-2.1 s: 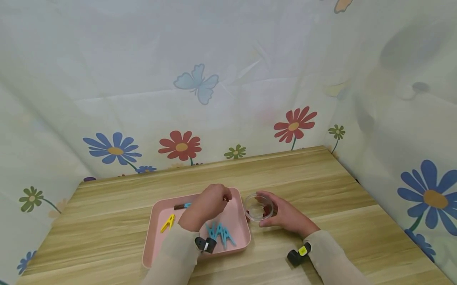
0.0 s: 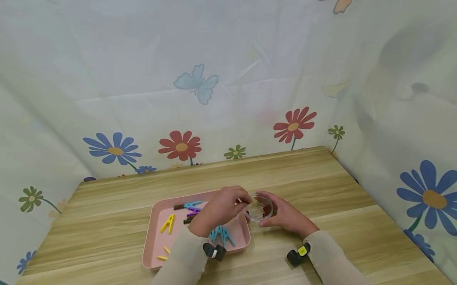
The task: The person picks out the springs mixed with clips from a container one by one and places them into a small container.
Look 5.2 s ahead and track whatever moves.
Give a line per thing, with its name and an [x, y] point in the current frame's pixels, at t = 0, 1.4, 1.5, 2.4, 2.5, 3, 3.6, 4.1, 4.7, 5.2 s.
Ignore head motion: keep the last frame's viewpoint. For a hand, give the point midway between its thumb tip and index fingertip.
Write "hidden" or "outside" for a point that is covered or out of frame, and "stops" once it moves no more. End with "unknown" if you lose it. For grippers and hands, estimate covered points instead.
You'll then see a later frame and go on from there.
red spring: [240, 202] [250, 208] [250, 208] [263, 214] stops
left hand: [246, 203] [252, 208] [253, 209] [251, 207] [250, 207] [248, 207] [240, 207] [231, 205] [221, 203] [212, 201]

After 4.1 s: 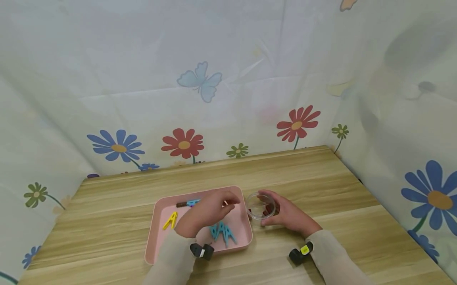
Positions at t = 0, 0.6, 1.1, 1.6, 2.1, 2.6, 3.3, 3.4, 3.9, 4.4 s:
left hand: [233, 203] [223, 201] [215, 199] [207, 202] [201, 207] [196, 211] [192, 215] [191, 216] [191, 220] [190, 220]

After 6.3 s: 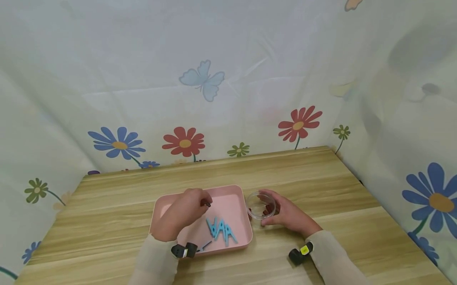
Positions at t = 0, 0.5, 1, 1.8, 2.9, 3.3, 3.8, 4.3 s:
dark green spring: [208, 204] [214, 203] [220, 201] [232, 201] [244, 201] [248, 201] [252, 204] [256, 206]
left hand: [207, 204] [214, 203] [222, 202] [233, 200] [245, 200] [248, 201] [251, 202] [255, 205]

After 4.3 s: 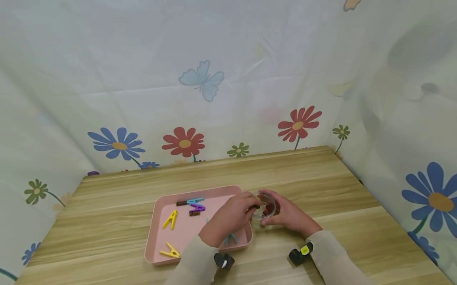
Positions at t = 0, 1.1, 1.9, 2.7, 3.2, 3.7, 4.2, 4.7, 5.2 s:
left hand: [255, 205] [256, 208] [255, 209] [250, 205] [246, 203] [239, 198] [231, 196] [225, 196] [219, 198]

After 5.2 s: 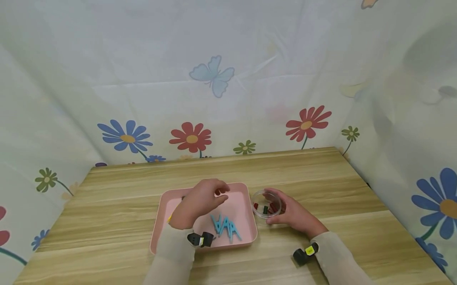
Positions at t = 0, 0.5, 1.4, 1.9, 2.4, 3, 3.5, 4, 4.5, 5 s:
left hand: [225, 194] [219, 194] [213, 198] [210, 200] [207, 202] [205, 204] [203, 207] stops

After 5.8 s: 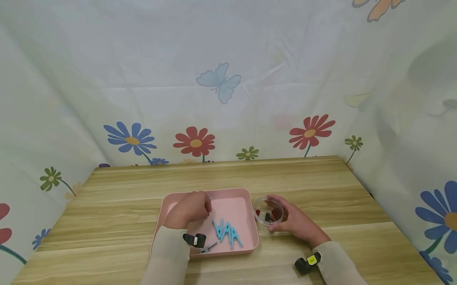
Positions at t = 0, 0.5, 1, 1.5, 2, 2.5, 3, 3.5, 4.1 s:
brown spring: hidden hidden [212, 207] [215, 205] [219, 204] [222, 204] [225, 204] [230, 203] [236, 202]
left hand: [206, 211] [207, 208] [209, 205] [213, 203] [217, 203] [220, 204] [224, 204] [229, 202] [235, 201]

